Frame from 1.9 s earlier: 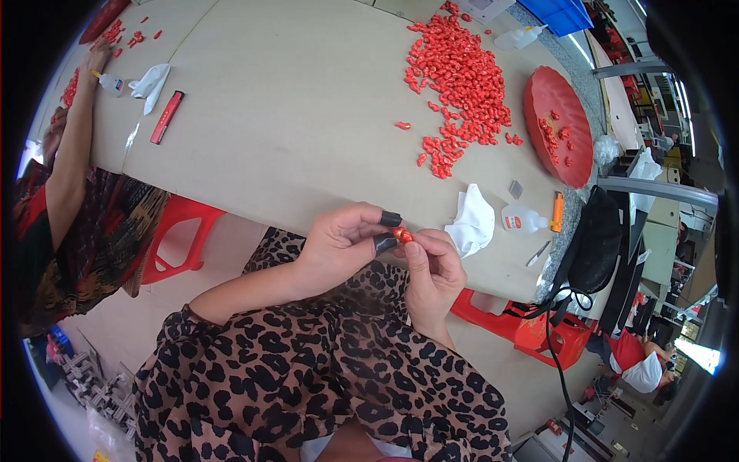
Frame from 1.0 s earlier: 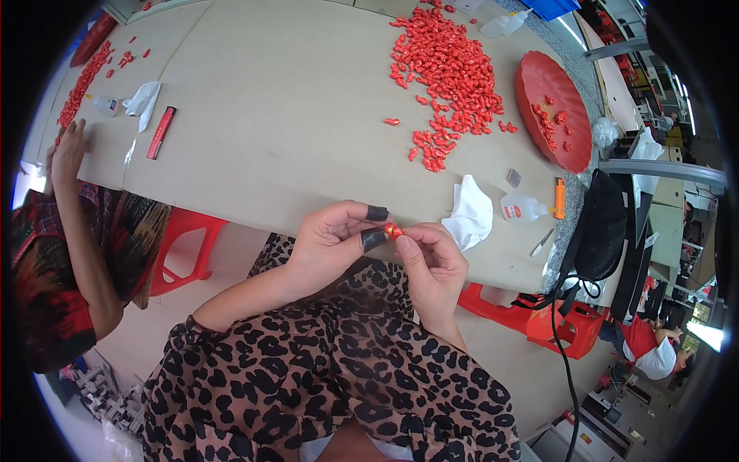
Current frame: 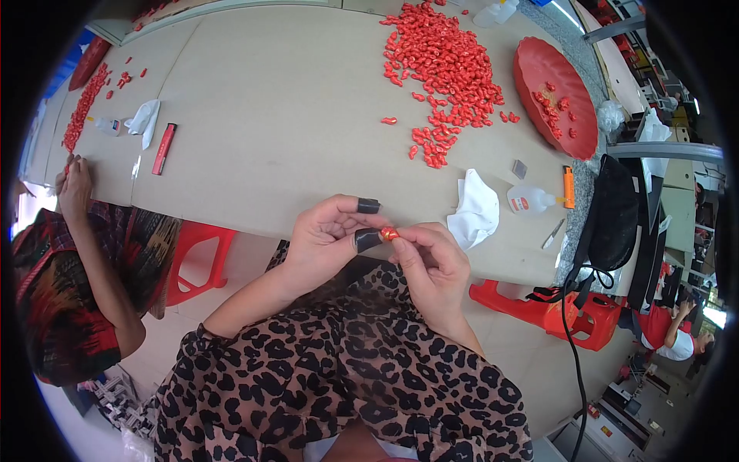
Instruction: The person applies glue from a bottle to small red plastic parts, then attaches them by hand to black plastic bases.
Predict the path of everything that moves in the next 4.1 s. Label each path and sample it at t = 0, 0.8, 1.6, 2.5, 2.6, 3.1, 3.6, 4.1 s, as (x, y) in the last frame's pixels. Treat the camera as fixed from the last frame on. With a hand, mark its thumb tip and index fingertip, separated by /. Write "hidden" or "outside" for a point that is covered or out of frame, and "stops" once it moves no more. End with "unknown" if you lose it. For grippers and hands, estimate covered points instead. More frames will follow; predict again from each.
small red and gold plastic ornament: (388, 233) (388, 229) (391, 224) (400, 217) (400, 220) (392, 223) stops
left hand: (371, 232)/(377, 225) (369, 232)/(381, 230) (370, 231)/(383, 228) (378, 222)/(385, 213) (379, 227)/(388, 219) (366, 231)/(383, 226) stops
right hand: (401, 244)/(400, 233) (399, 238)/(401, 227) (402, 232)/(401, 222) (412, 216)/(408, 212) (411, 219)/(410, 217) (405, 227)/(403, 223) (401, 231)/(399, 227) (399, 229)/(398, 225)

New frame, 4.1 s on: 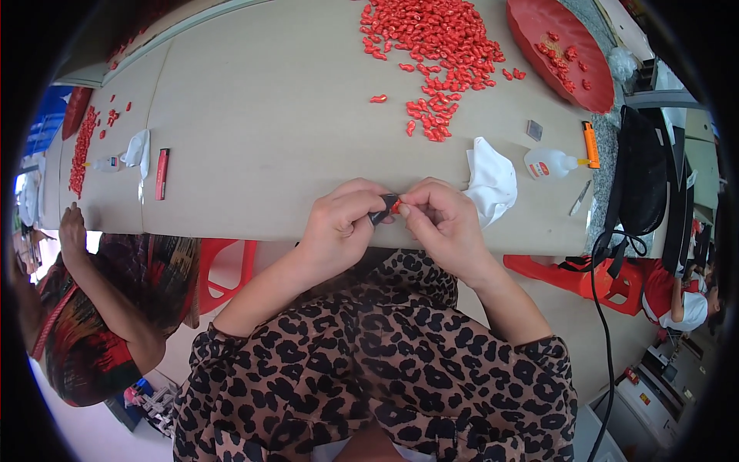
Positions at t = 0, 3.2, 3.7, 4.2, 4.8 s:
left hand: (369, 214)/(385, 210) (384, 215)/(392, 194) (384, 216)/(392, 195) unknown

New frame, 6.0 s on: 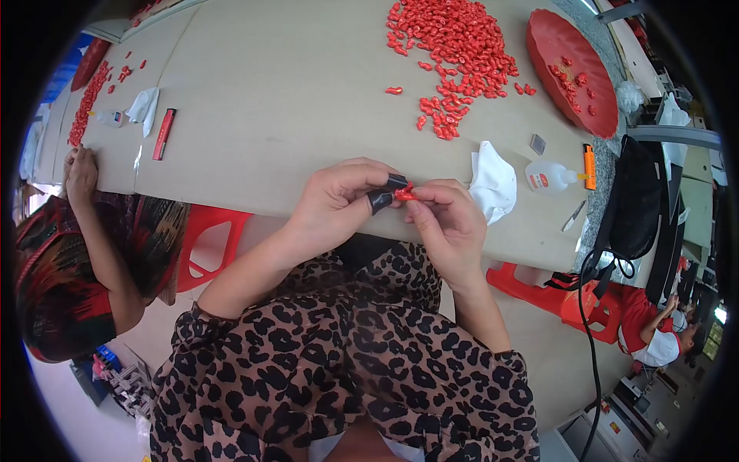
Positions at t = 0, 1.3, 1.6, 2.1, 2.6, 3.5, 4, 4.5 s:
left hand: (383, 197)/(403, 188) (384, 196)/(402, 180) (377, 194)/(398, 183) (372, 197)/(393, 192) (370, 199)/(390, 193) (378, 193)/(394, 189) (367, 198)/(387, 193) (369, 198)/(389, 194)
right hand: (416, 205)/(416, 194) (418, 196)/(414, 190) (416, 193)/(411, 189) (410, 194)/(406, 195) (405, 198)/(402, 196) (413, 189)/(406, 191) (407, 193)/(402, 197) unknown

